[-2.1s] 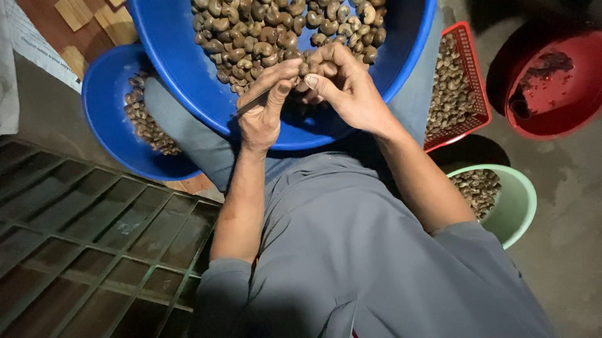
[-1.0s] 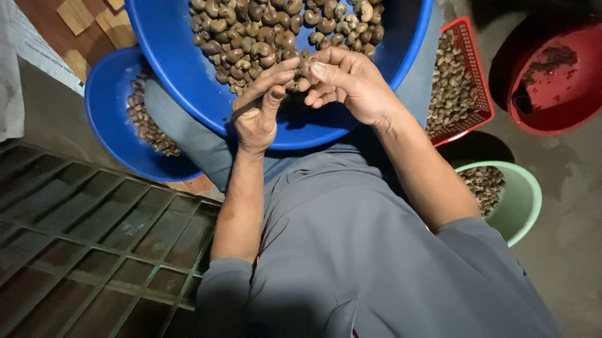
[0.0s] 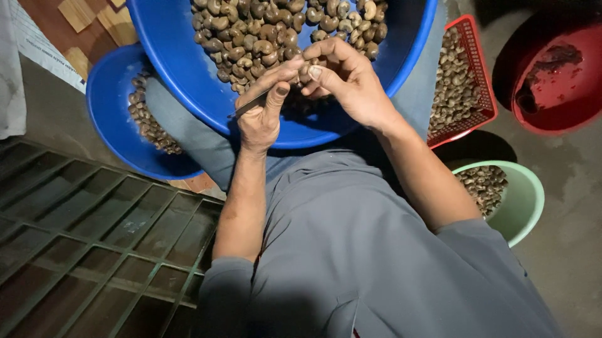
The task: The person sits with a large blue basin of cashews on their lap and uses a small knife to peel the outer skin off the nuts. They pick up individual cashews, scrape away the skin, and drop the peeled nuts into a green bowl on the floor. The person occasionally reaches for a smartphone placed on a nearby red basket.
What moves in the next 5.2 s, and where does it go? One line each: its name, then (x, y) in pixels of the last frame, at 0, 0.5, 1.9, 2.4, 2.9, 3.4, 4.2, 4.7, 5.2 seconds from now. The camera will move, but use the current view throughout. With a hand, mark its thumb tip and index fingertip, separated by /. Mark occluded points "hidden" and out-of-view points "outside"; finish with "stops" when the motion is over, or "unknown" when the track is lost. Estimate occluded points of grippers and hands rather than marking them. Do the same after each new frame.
small dark knife: (252, 104) (255, 104) (260, 106) (254, 105) (256, 104) (259, 108) (262, 87) (246, 84) (242, 82)
handful of brown cashews: (309, 71) (310, 70) (311, 77) (308, 78) (308, 80) (313, 76) (436, 112) hidden hidden
left hand: (290, 89)/(296, 74) (293, 87)/(298, 73) (300, 92)/(306, 78) (295, 89)/(301, 75) (297, 88)/(300, 73) (294, 96)/(302, 79) (275, 75)/(283, 63) (259, 72)/(271, 59) (242, 70)/(265, 57)
right hand: (313, 72)/(306, 55) (315, 75)/(308, 53) (322, 82)/(302, 52) (323, 83)/(299, 56) (319, 80)/(297, 61) (325, 75)/(302, 54) (440, 109)/(426, 90) (476, 174)/(471, 168) (333, 25)/(318, 7)

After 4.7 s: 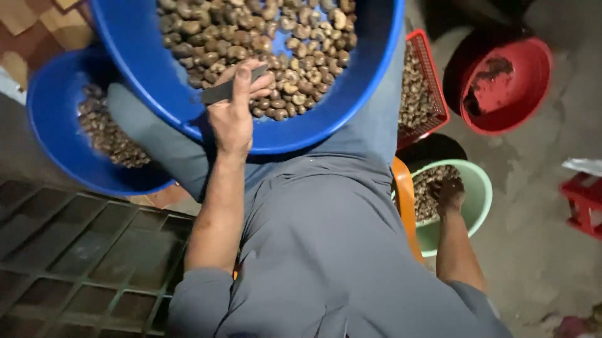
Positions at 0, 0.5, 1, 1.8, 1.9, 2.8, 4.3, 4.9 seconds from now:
small dark knife: (229, 88) (224, 87) (222, 87) (233, 98) (227, 97) (233, 108) (234, 113) (235, 113)
left hand: (243, 75)/(254, 64) (225, 74)/(247, 62) (228, 77)/(244, 62) (261, 82)/(267, 69) (256, 80)/(264, 65) (263, 86)/(270, 71) (267, 93)/(271, 79) (266, 93)/(271, 79)
right hand: (448, 179)/(444, 174) (314, 32)/(300, 15) (287, 18)/outside (284, 80)/(277, 59) (284, 82)/(278, 61) (276, 90)/(290, 80) (282, 89)/(282, 69) (290, 84)/(290, 67)

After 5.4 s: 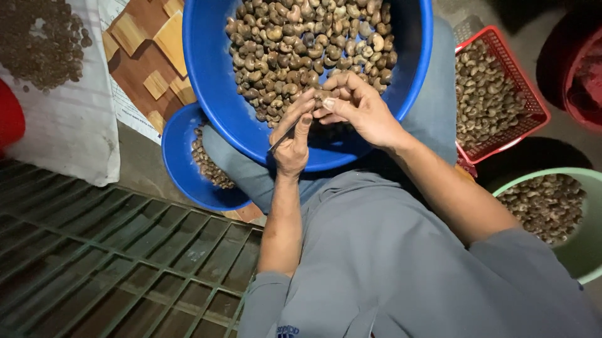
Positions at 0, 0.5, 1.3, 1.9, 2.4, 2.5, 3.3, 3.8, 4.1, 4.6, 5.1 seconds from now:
small dark knife: (285, 135) (285, 136) (288, 134) (278, 126) (282, 119) (281, 118) (285, 117) (293, 115) stops
handful of brown cashews: (323, 99) (323, 98) (322, 100) (352, 91) hidden hidden hidden hidden hidden hidden hidden
left hand: (309, 114)/(312, 101) (308, 114)/(312, 101) (314, 117)/(319, 104) (294, 108)/(300, 96) (296, 105)/(298, 94) (298, 105)/(300, 93) (300, 103)/(299, 92) (307, 101)/(302, 92) (310, 100)/(307, 91) stops
right hand: (328, 101)/(325, 84) (325, 107)/(321, 80) (322, 109)/(317, 83) (355, 97)/(353, 77) (520, 175)/(523, 172) (524, 190)/(538, 186) (465, 76)/(468, 66) (451, 78)/(453, 37) (440, 80)/(449, 36) (441, 69)/(446, 43) (435, 76)/(444, 44)

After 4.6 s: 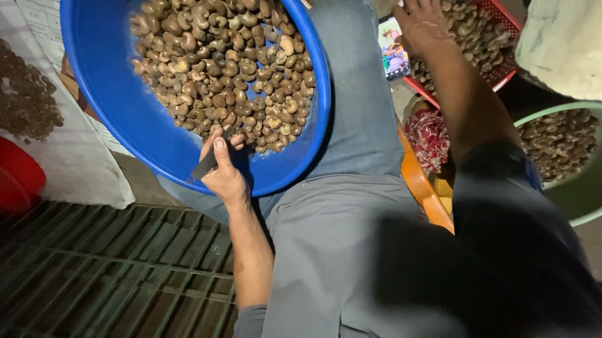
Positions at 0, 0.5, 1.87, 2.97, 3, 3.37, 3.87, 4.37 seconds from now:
left hand: (219, 142)/(219, 132) (221, 142)/(220, 132) (227, 141)/(231, 130) (223, 141)/(223, 130) stops
right hand: (401, 37)/(397, 7) (398, 47)/(397, 9) (236, 41)/(233, 41) (241, 133)/(235, 118) (240, 133)/(235, 118) (237, 131)/(237, 122) (240, 131)/(233, 117) (247, 133)/(251, 128)

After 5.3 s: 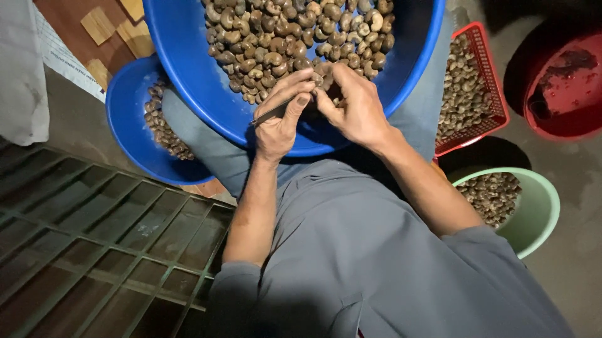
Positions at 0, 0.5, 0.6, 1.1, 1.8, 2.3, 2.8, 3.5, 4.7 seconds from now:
small dark knife: (273, 113) (267, 110) (267, 112) (268, 112) (259, 111) (265, 113) (263, 114) (263, 117) (265, 121)
left hand: (308, 98)/(313, 85) (299, 92)/(307, 83) (302, 96)/(306, 85) (302, 102)/(309, 92) (288, 94)/(294, 79) (298, 99)/(303, 85) (294, 99)/(299, 83) (297, 102)/(301, 86) (298, 109)/(304, 96)
right hand: (318, 94)/(325, 83) (317, 93)/(318, 77) (316, 97)/(318, 82) (314, 96)/(317, 73) (309, 101)/(316, 83) (314, 92)/(316, 74) (313, 93)/(311, 74) (318, 92)/(308, 81) (327, 92)/(314, 94)

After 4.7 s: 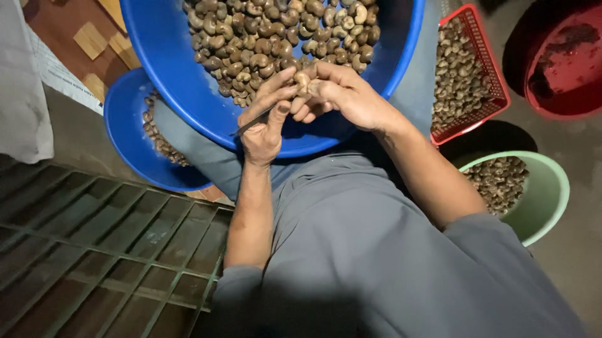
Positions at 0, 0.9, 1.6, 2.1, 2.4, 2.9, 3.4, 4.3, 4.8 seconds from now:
small dark knife: (256, 120) (255, 106) (263, 99) (274, 90) (272, 85) (262, 91) (270, 99) stops
handful of brown cashews: (303, 84) (473, 128) hidden hidden hidden hidden hidden hidden hidden
handful of brown cashews: hidden hidden hidden hidden hidden (326, 47) (317, 78) (314, 72) (316, 69)
left hand: (289, 107)/(294, 93) (268, 90)/(273, 78) (278, 86)/(286, 71) (288, 80)/(292, 68) (288, 75)/(292, 61) (277, 79)/(281, 62) (294, 79)/(300, 71) (290, 86)/(293, 72) (295, 86)/(294, 71)
right hand: (317, 88)/(304, 90) (476, 108)/(467, 115) (487, 67)/(507, 39) outside outside (326, 44)/(315, 30) (316, 71)/(315, 58) (313, 78)/(314, 59) (311, 74)/(318, 60)

